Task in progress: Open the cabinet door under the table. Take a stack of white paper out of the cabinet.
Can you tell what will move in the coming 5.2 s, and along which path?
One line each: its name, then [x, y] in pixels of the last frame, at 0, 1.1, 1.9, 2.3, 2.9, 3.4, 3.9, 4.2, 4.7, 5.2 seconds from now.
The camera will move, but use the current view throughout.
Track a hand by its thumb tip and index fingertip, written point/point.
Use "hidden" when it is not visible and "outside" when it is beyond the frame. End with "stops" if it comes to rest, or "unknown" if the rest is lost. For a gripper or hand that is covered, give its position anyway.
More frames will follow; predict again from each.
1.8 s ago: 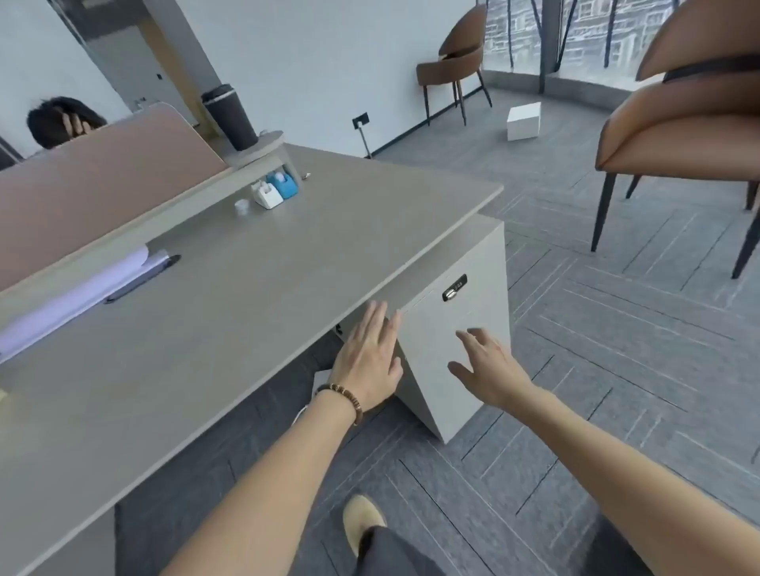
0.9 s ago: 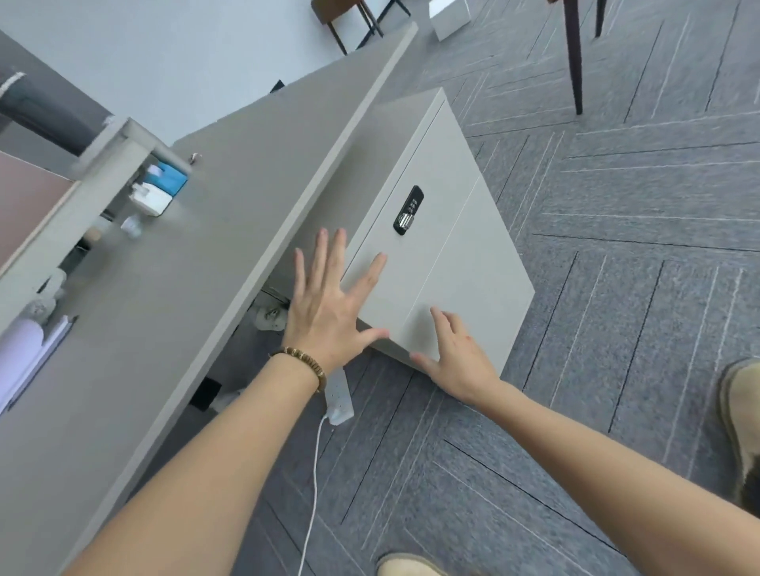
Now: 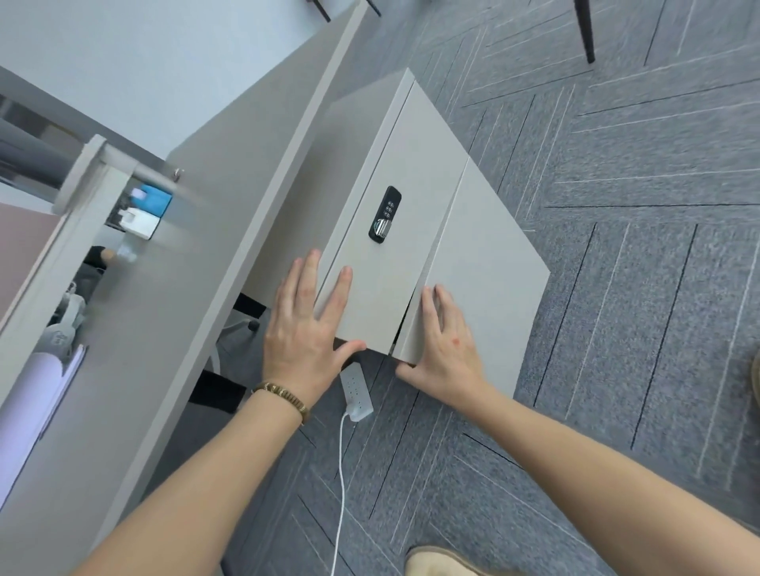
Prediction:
grey cabinet door: [479, 279] [593, 252] [610, 223] [639, 193] stops
stack of white paper: hidden [462, 311] [462, 311] [462, 311] [462, 311] [462, 311] [453, 310] [455, 309] [491, 317] [496, 321]
left hand: [362, 346]/[340, 269] [430, 332]/[357, 247] [414, 306]/[350, 253] [493, 323]/[444, 290] [492, 339]/[457, 344] [494, 339]/[457, 353] [494, 342]/[459, 355] [494, 335]/[458, 353] [541, 349]/[499, 365] [511, 354]/[501, 367]
right hand: [399, 367]/[430, 288] [716, 259]/[628, 228] [566, 205]/[559, 141] [513, 260]/[501, 234] [519, 304]/[512, 283] [506, 312]/[495, 282] [502, 315]/[495, 289] [506, 316]/[500, 289] [554, 325]/[553, 299] [531, 315]/[541, 308]

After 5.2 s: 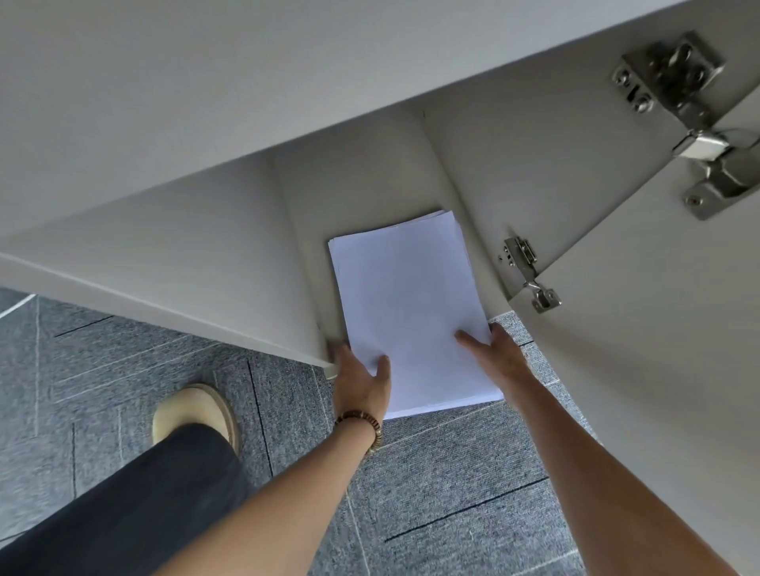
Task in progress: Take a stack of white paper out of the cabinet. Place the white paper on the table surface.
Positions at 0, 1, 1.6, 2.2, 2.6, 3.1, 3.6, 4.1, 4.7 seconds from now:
left hand: [384, 354]/[358, 351] outside unknown
right hand: [453, 335]/[469, 332] outside unknown

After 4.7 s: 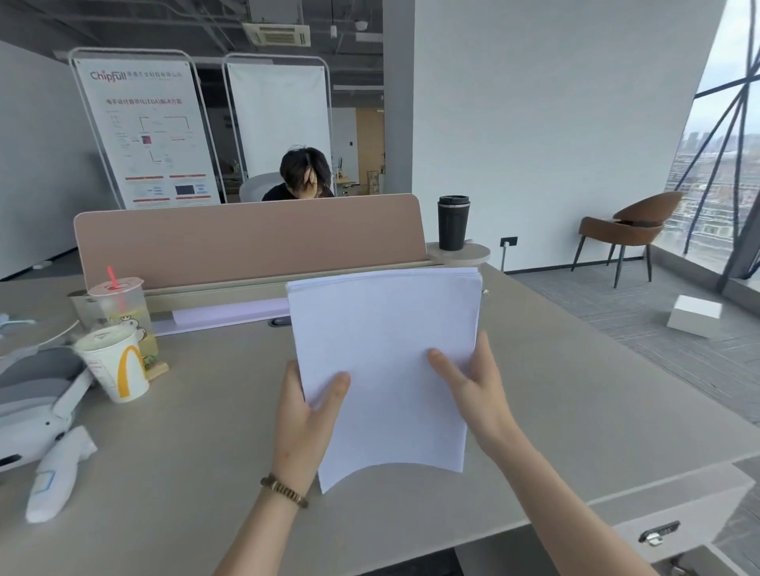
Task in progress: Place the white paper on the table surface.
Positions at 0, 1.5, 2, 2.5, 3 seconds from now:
stack of white paper: [386, 371] [485, 341] [513, 332] [520, 327] [531, 333]
left hand: [348, 374]/[329, 355] [466, 382]/[455, 367] [503, 350]/[490, 344] [507, 334]/[495, 334] [520, 345]/[495, 346]
right hand: [433, 351]/[446, 336] [537, 366]/[546, 343] [551, 341]/[551, 327] [550, 331]/[549, 320] [574, 335]/[568, 330]

